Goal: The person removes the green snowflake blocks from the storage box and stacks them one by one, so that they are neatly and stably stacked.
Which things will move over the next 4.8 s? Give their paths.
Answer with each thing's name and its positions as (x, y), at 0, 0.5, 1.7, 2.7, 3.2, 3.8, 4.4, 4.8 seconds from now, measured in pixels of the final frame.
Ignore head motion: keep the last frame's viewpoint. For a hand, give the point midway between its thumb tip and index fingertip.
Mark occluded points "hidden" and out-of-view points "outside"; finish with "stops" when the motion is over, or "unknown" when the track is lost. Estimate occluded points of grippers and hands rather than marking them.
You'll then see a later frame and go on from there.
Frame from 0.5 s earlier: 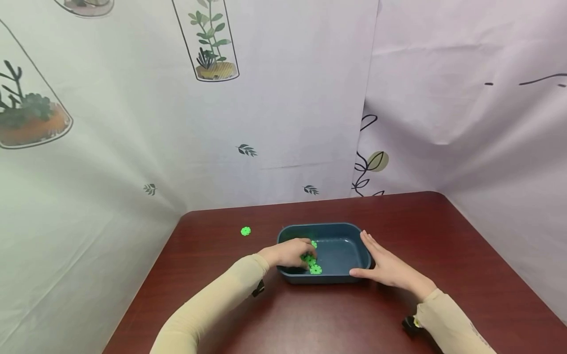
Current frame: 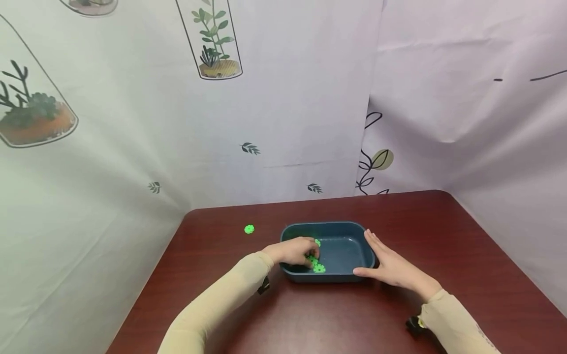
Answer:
green snowflake block: (315, 262) (313, 259) (304, 233) (252, 211) (248, 222) (249, 225) stops
left hand: (312, 267) (314, 266) (301, 231) (244, 208) (239, 220) (239, 224) (245, 226) (245, 228)

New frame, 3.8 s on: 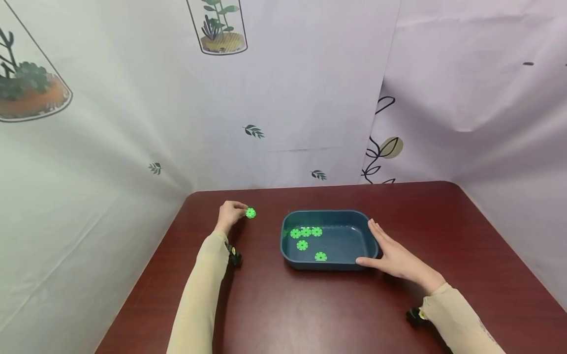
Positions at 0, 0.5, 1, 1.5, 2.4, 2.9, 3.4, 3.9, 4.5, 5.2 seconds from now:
left hand: (241, 211) (246, 213) (246, 215) (247, 211) (301, 212) (327, 242) (325, 258) (327, 261) (323, 263) (322, 263)

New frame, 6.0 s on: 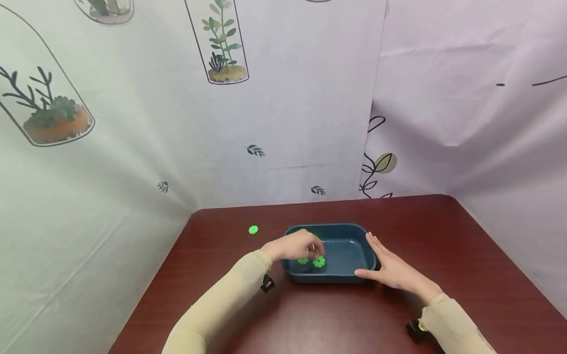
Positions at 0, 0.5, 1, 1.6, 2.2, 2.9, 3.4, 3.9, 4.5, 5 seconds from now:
green snowflake block: (319, 262) (300, 227) (270, 210) (253, 213) (252, 223) stops
left hand: (319, 259) (295, 225) (263, 209) (246, 212) (243, 222) (244, 225) (248, 225) (250, 229) stops

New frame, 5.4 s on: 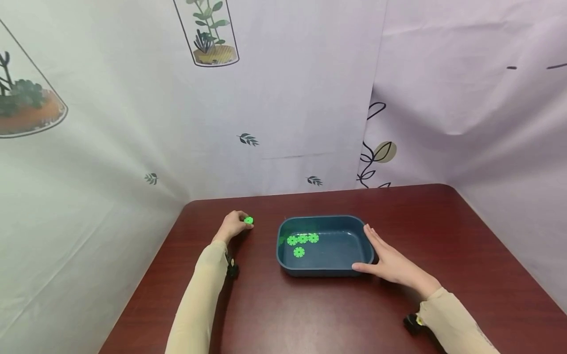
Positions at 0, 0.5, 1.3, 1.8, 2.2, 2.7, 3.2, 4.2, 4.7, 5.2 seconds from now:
green snowflake block: (314, 238) (314, 238) (314, 238) (314, 238) (314, 238) (314, 238) (314, 239) (317, 258) stops
left hand: (245, 224) (244, 223) (260, 207) (291, 218) (304, 230) (312, 241) (314, 243) (315, 262) (316, 265) (314, 260)

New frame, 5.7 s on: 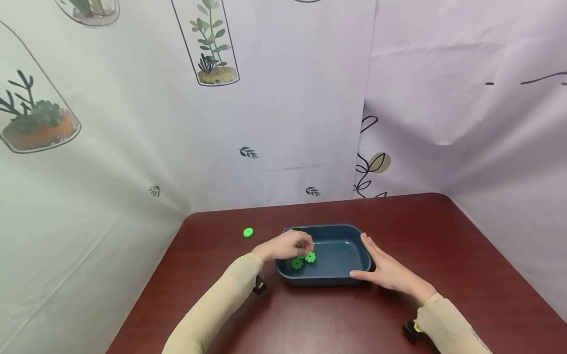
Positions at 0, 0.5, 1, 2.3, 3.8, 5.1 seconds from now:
green snowflake block: (310, 257) (289, 229) (263, 219) (249, 227) stops
left hand: (308, 256) (284, 228) (256, 218) (239, 226) (246, 230) (252, 203)

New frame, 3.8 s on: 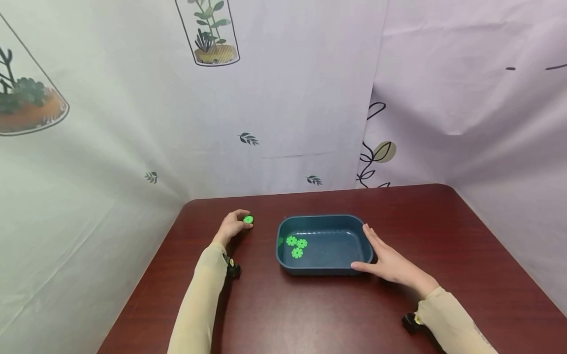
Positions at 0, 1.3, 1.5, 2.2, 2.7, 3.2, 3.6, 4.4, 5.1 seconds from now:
green snowflake block: (302, 243) (302, 243) (302, 243) (302, 243) (302, 243) (302, 243) (303, 245) (309, 253) (319, 258)
left hand: (245, 221) (252, 194) (262, 193) (295, 218) (301, 239) (300, 246) (301, 250) (304, 258) (318, 263)

